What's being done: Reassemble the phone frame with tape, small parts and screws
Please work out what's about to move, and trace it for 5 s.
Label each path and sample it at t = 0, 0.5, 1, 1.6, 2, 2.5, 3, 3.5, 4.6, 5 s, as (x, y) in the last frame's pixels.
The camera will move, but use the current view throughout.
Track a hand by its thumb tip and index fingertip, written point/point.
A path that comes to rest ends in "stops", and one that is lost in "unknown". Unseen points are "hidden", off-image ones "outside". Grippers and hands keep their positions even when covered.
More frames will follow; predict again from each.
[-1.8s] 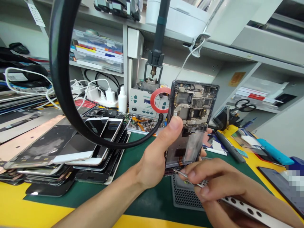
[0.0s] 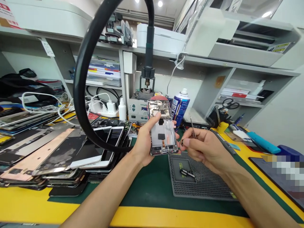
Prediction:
opened phone frame: (161, 127) (166, 134) (167, 136) (167, 135) (170, 132) (170, 132) (170, 132) (168, 131) (156, 121) (155, 122)
metal tweezers: (193, 130) (196, 141) (200, 144) (198, 141) (205, 142) (204, 144) (204, 143) (200, 141) (198, 128) (196, 129)
tiny phone component: (182, 142) (174, 148) (174, 149) (174, 146) (177, 146) hidden hidden hidden hidden hidden
left hand: (159, 113)/(177, 121) (170, 127)/(178, 127) (172, 126)/(181, 132) (171, 121)/(179, 131) (174, 144)/(182, 135) (181, 145)/(185, 139) (182, 144)/(184, 137) (180, 145)/(181, 138) (170, 129)/(168, 121) (169, 127)/(167, 121)
right hand: (181, 139)/(184, 142) (175, 145)/(173, 149) (176, 147)/(174, 151) (177, 144)/(176, 148) (181, 144)/(179, 147) (180, 147)/(179, 149) (180, 146)/(178, 148) (180, 144)/(177, 145) (196, 124)/(192, 132) (193, 125)/(188, 128)

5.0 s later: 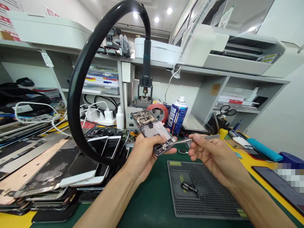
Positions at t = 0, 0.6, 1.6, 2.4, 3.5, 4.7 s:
opened phone frame: (153, 132) (156, 133) (161, 136) (164, 136) (167, 133) (166, 131)
metal tweezers: (196, 139) (200, 140) (207, 140) (208, 145) stops
left hand: (167, 138)/(166, 130) (168, 142)/(170, 133) (169, 148)/(174, 137) (170, 147)/(177, 137) (171, 153)/(174, 137) (172, 150)/(173, 135)
right hand: (192, 135)/(188, 138) (193, 136)/(189, 139) (199, 140)/(194, 139) (196, 144)/(196, 147) (201, 149)/(200, 148) (202, 145)/(201, 143)

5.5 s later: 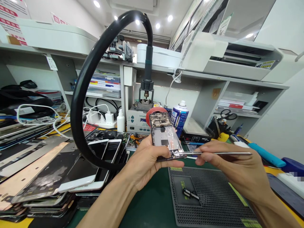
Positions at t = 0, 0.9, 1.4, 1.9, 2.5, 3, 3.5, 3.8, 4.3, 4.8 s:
metal tweezers: (214, 153) (213, 148) (211, 150) (214, 151) (215, 154) (227, 146) (204, 152) (195, 159) (195, 160) (195, 162)
left hand: (172, 154)/(172, 140) (174, 155)/(176, 137) (173, 156)/(175, 137) (175, 155)/(176, 138) (180, 156)/(179, 141) (176, 158)/(176, 140) (174, 151)/(177, 137) (179, 151)/(175, 137) (183, 153)/(176, 141) (188, 154)/(179, 140)
right hand: (202, 154)/(202, 153) (200, 148)/(198, 147) (198, 148)/(197, 149) (201, 150)/(199, 148) (201, 153)/(199, 153) (221, 143)/(215, 143) (191, 146)/(193, 156) (182, 153)/(185, 157) (182, 154)/(192, 163) (182, 153)/(192, 162)

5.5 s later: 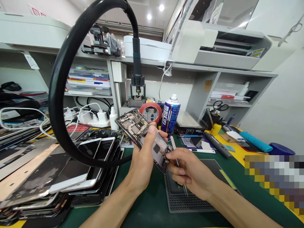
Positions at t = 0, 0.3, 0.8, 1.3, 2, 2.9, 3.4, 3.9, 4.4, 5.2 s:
opened phone frame: (145, 138) (144, 138) (144, 139) (143, 139) (138, 139) (139, 137) (142, 139) (147, 141) (151, 146) (152, 146)
metal tweezers: (178, 165) (176, 162) (178, 163) (178, 162) (182, 164) (184, 159) (183, 159) (195, 143) (183, 158) (185, 161)
left hand: (151, 126)/(161, 127) (156, 126)/(163, 134) (151, 126)/(160, 129) (155, 127)/(163, 132) (160, 136)/(153, 122) (151, 133)/(149, 120) (162, 136)/(156, 121) (147, 122)/(157, 127) (153, 125)/(163, 133) (154, 125)/(163, 135)
right hand: (166, 154)/(175, 158) (165, 156)/(175, 160) (167, 156)/(177, 159) (166, 157)/(174, 160) (169, 150)/(179, 156) (170, 149)/(177, 155) (170, 152)/(179, 157) (174, 145)/(177, 150) (172, 159)/(171, 164) (173, 162)/(169, 165)

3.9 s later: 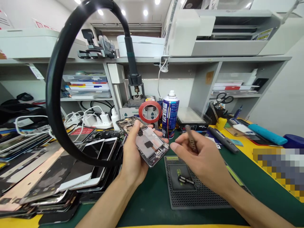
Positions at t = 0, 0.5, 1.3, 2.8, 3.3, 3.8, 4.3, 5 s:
opened phone frame: (143, 140) (148, 145) (148, 145) (137, 141) (137, 136) (143, 136) (144, 137) (146, 139)
metal tweezers: (192, 139) (180, 155) (182, 158) (176, 176) (192, 145) (186, 171) (184, 165) (183, 149)
black speaker module: (186, 181) (186, 181) (186, 181) (186, 181) (186, 181) (183, 183) (179, 175) (172, 163)
left hand: (141, 122)/(154, 125) (148, 124)/(159, 131) (149, 124)/(160, 133) (146, 126)/(156, 132) (140, 121)/(151, 124) (138, 119)/(155, 125) (140, 121)/(155, 126) (143, 121)/(158, 128)
right hand: (170, 143)/(175, 147) (169, 157)/(168, 162) (170, 159)/(166, 163) (171, 163)/(163, 158) (176, 156)/(175, 154) (193, 193)/(195, 186) (191, 182)/(191, 180) (176, 164)/(173, 157)

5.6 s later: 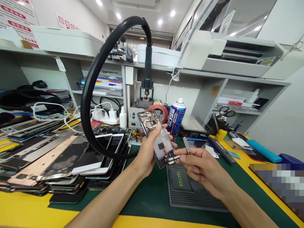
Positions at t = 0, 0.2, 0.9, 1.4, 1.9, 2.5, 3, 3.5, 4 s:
black speaker module: (172, 159) (172, 160) (169, 164) (171, 165) stops
left hand: (159, 125)/(167, 125) (163, 127)/(168, 124) (165, 129)/(171, 128) (167, 129)/(173, 128) (166, 130)/(172, 128) (169, 130)/(169, 125) (172, 135)/(175, 131) (172, 135)/(175, 134) (170, 133)/(173, 131)
right hand: (178, 155)/(174, 153) (177, 156)/(177, 156) (175, 158)/(176, 159) (176, 160)/(178, 160) (176, 160)/(177, 161) (176, 160)/(176, 160) (174, 159)/(175, 162) (173, 160)/(174, 160) (173, 160)/(181, 163)

